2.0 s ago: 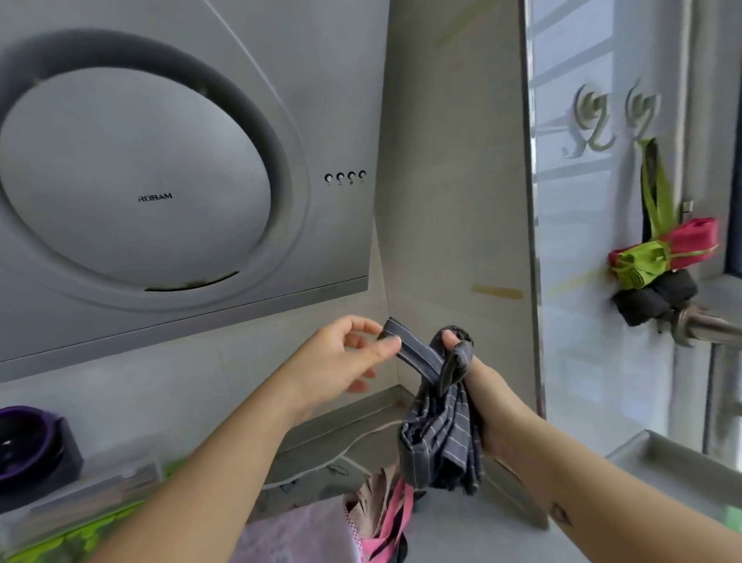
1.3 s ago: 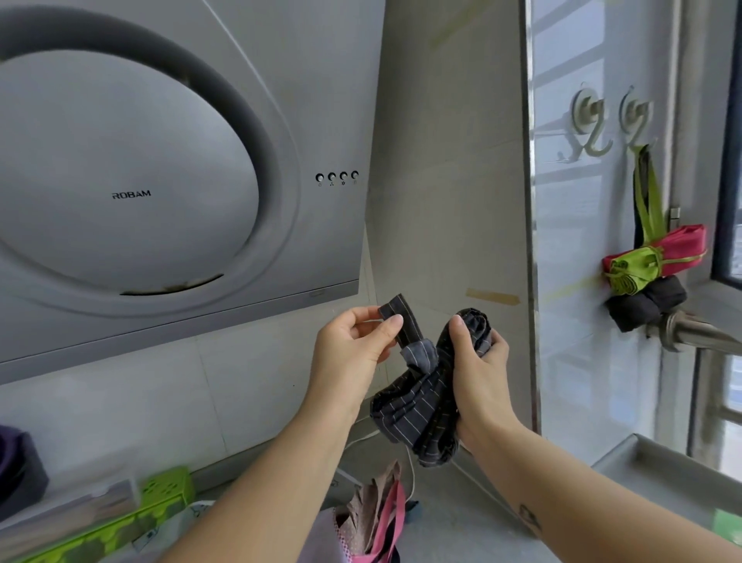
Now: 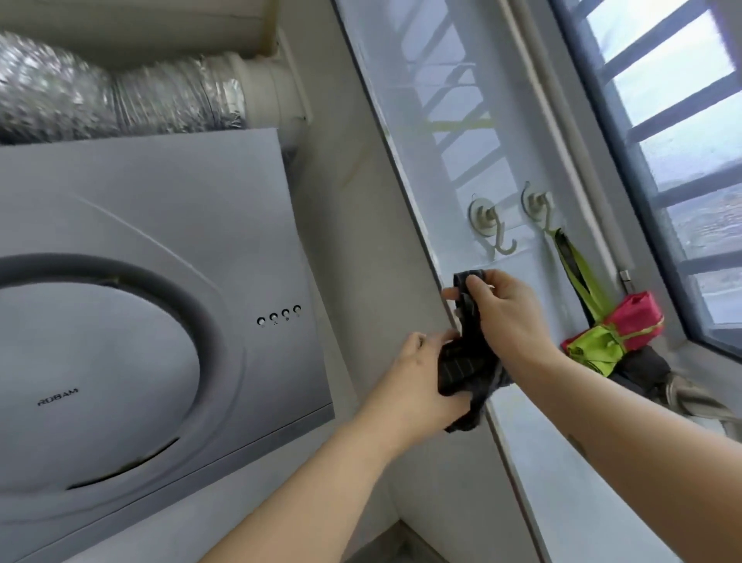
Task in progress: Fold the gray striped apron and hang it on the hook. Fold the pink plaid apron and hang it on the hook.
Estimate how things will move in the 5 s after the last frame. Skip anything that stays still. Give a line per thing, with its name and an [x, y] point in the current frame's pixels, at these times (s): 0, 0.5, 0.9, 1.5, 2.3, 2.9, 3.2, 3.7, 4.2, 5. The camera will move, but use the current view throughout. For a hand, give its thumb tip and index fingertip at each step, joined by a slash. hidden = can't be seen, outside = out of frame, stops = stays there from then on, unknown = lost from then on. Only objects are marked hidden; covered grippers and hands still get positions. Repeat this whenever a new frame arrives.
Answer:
gray striped apron: [470, 362] [574, 271] [585, 267] [578, 297] [553, 317] hidden hidden hidden hidden hidden
left hand: [476, 387]/[462, 326] [576, 276]/[554, 268] [595, 266]/[566, 262] [584, 308]/[563, 287] [380, 417]/[389, 414] outside outside outside outside outside
right hand: [472, 274]/[456, 281] [573, 217]/[551, 226] [562, 224]/[555, 229] [568, 259]/[561, 243] [396, 377]/[372, 377] outside outside outside outside outside

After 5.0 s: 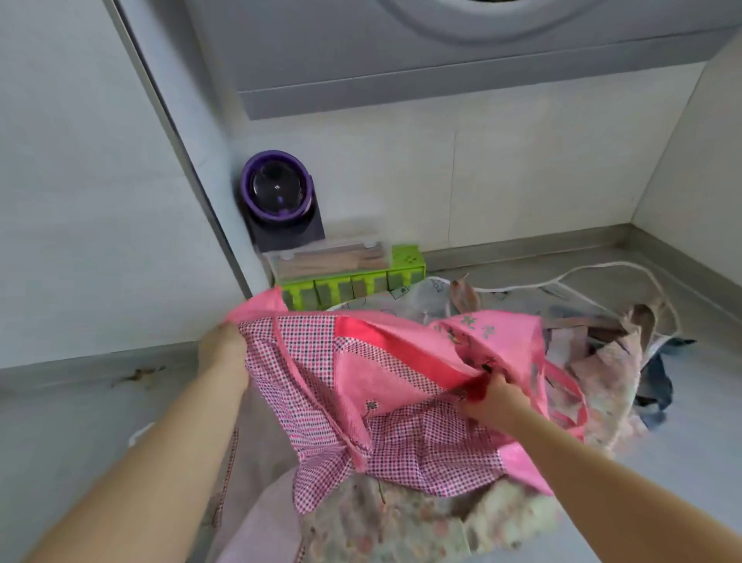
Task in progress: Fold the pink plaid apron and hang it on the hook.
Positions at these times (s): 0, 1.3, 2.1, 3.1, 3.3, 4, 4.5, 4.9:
pink plaid apron: [388, 400] [382, 327] [378, 248] [381, 242] [394, 226] [370, 194] [408, 222] [483, 257]
left hand: [234, 331]/[245, 330] [354, 208]/[354, 210] outside [200, 117]/[172, 119] [170, 113]/[173, 134] [133, 49]/[142, 73] [70, 34]/[104, 69] outside/[80, 24]
right hand: [446, 402]/[496, 371] [463, 282]/[469, 265] [472, 89]/[529, 42] [628, 2]/[614, 7] outside outside outside outside

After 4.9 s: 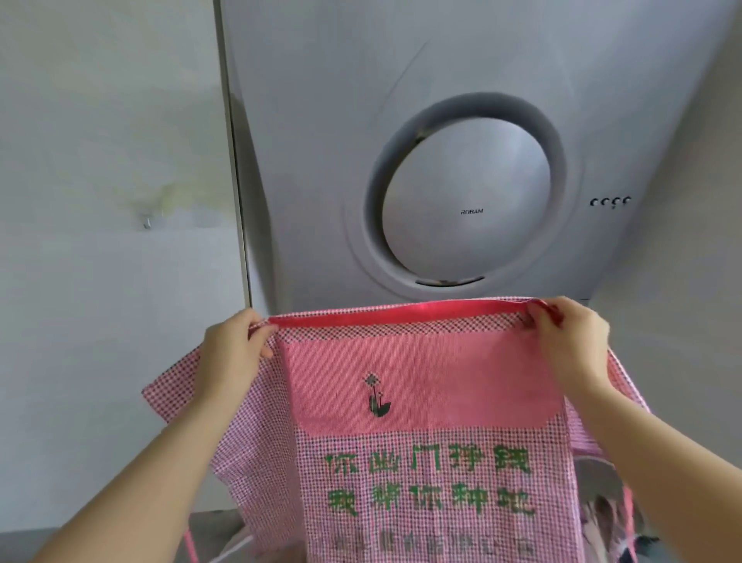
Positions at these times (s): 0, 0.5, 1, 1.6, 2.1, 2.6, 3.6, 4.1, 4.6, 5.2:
pink plaid apron: [417, 432] [451, 445] [391, 386] [397, 559] outside outside outside outside outside outside
left hand: [271, 323]/[269, 334] [250, 304]/[258, 311] [246, 303]/[263, 295] outside outside outside outside outside outside outside
right hand: [537, 303]/[530, 308] [604, 294]/[597, 290] [524, 296]/[514, 297] outside outside outside [390, 484]/[372, 477] outside outside outside

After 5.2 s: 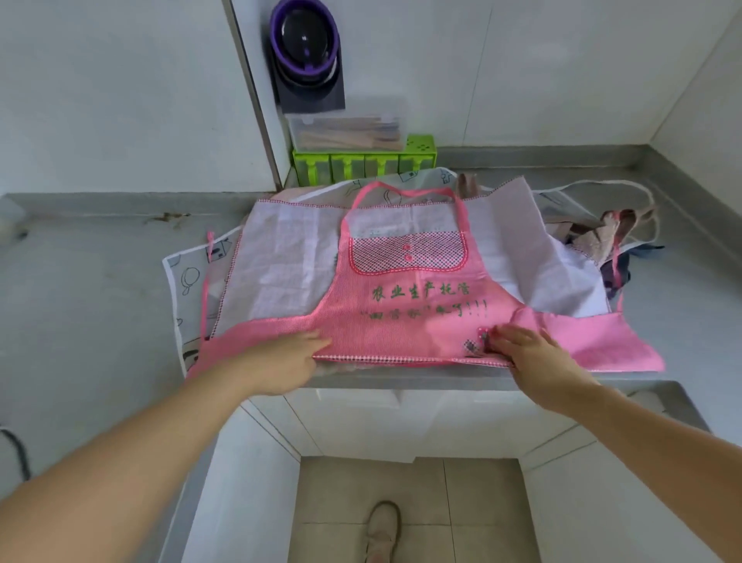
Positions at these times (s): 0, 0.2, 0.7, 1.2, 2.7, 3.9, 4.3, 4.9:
pink plaid apron: [417, 290] [409, 308] [405, 290] [405, 294] [326, 288] [317, 276] stops
left hand: [309, 354]/[328, 336] [285, 356]/[289, 363] [298, 242]/[301, 249] [296, 251]/[306, 242] [322, 245]/[325, 224] [365, 270]/[359, 251] stops
right hand: [507, 355]/[484, 334] [548, 359]/[548, 366] [498, 234]/[495, 243] [467, 229]/[468, 232] [399, 247]/[402, 235] [508, 279]/[518, 288] [527, 276]/[513, 308] [477, 303]/[475, 306]

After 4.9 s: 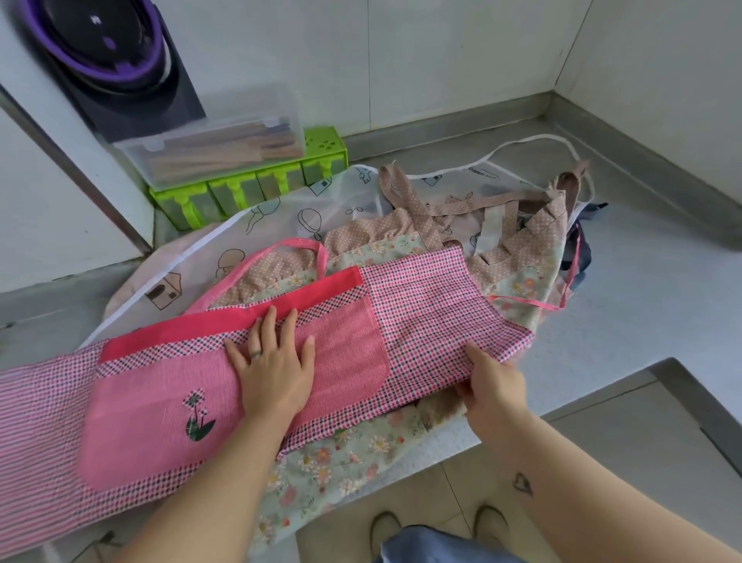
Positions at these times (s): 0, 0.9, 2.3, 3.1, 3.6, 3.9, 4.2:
pink plaid apron: [249, 377] [312, 360] [316, 358] [295, 326] stops
left hand: [306, 335]/[289, 307] [262, 369]/[256, 336] [219, 456]/[226, 392] [169, 345]/[179, 327] [80, 365]/[93, 361] [100, 355]/[117, 321] [183, 370]/[192, 351]
right hand: [461, 344]/[460, 348] [309, 360]/[310, 317] [404, 432]/[372, 365] [343, 283]/[348, 285] stops

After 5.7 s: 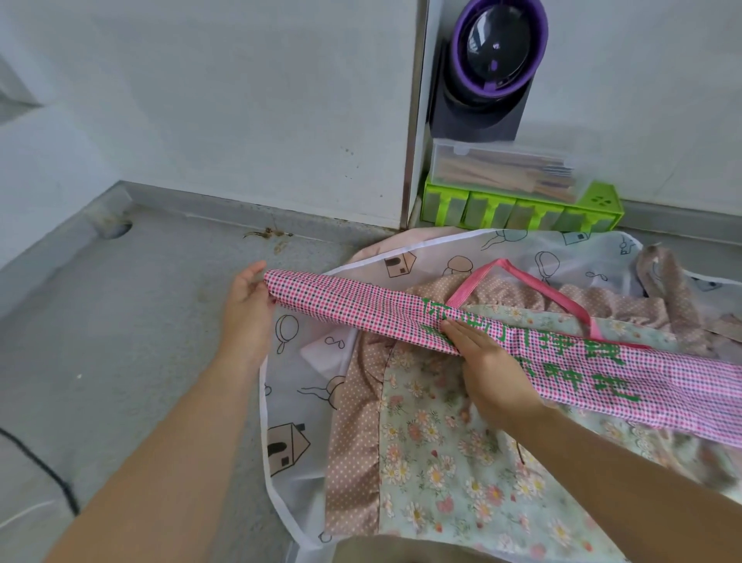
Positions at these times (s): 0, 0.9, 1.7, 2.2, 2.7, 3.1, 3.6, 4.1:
pink plaid apron: [510, 351] [502, 366] [477, 371] [468, 374] [483, 373] [476, 371] [487, 391] [466, 403]
left hand: [266, 285]/[265, 262] [308, 371]/[311, 370] [343, 314]/[301, 289] [509, 382]/[487, 339] [513, 391]/[495, 343] [389, 394]/[430, 358] [369, 420]/[406, 382] [335, 371]/[338, 379]
right hand: [474, 353]/[445, 317] [458, 373]/[437, 332] [475, 381]/[475, 358] [602, 360]/[593, 341] [573, 367]/[565, 333] [518, 441]/[489, 391] [549, 424]/[515, 392] [545, 419]/[539, 410]

